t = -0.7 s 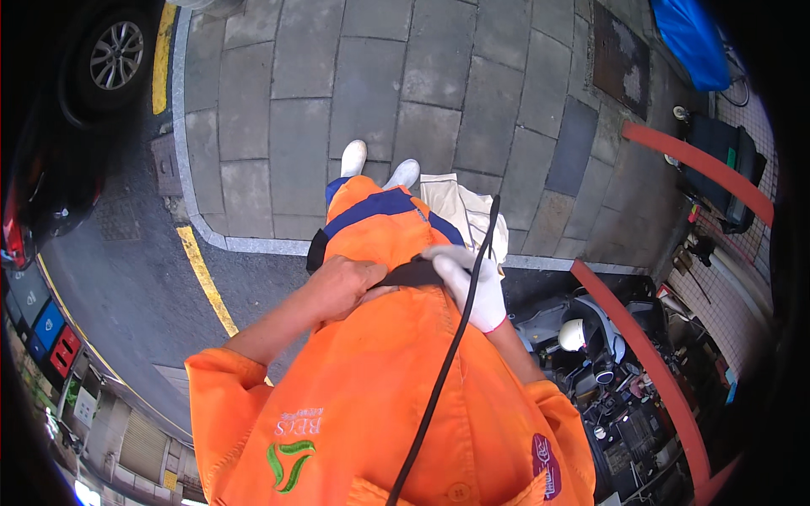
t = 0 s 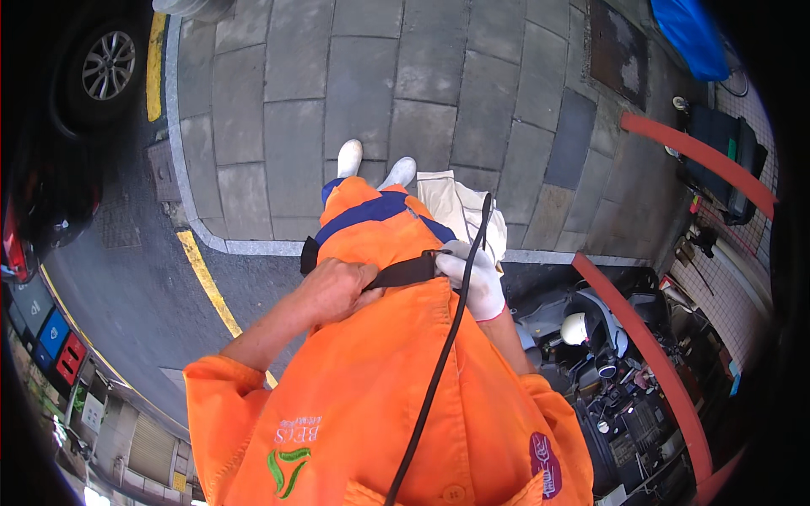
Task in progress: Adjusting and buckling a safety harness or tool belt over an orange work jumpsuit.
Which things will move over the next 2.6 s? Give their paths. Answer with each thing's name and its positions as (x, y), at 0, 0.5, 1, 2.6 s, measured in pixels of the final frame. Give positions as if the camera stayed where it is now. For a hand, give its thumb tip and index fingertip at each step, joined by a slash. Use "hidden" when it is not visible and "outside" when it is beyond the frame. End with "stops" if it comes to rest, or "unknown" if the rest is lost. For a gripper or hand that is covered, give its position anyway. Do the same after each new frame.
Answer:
black belt with buckle: (405, 272) (398, 262) (403, 273) (394, 288)
left hand: (380, 293)/(364, 282) (384, 288)/(373, 284) (387, 295)/(376, 283) (368, 299)/(348, 296)
right hand: (439, 262)/(431, 268) (443, 267)/(451, 243) (411, 292)/(419, 273) (416, 294)/(429, 292)

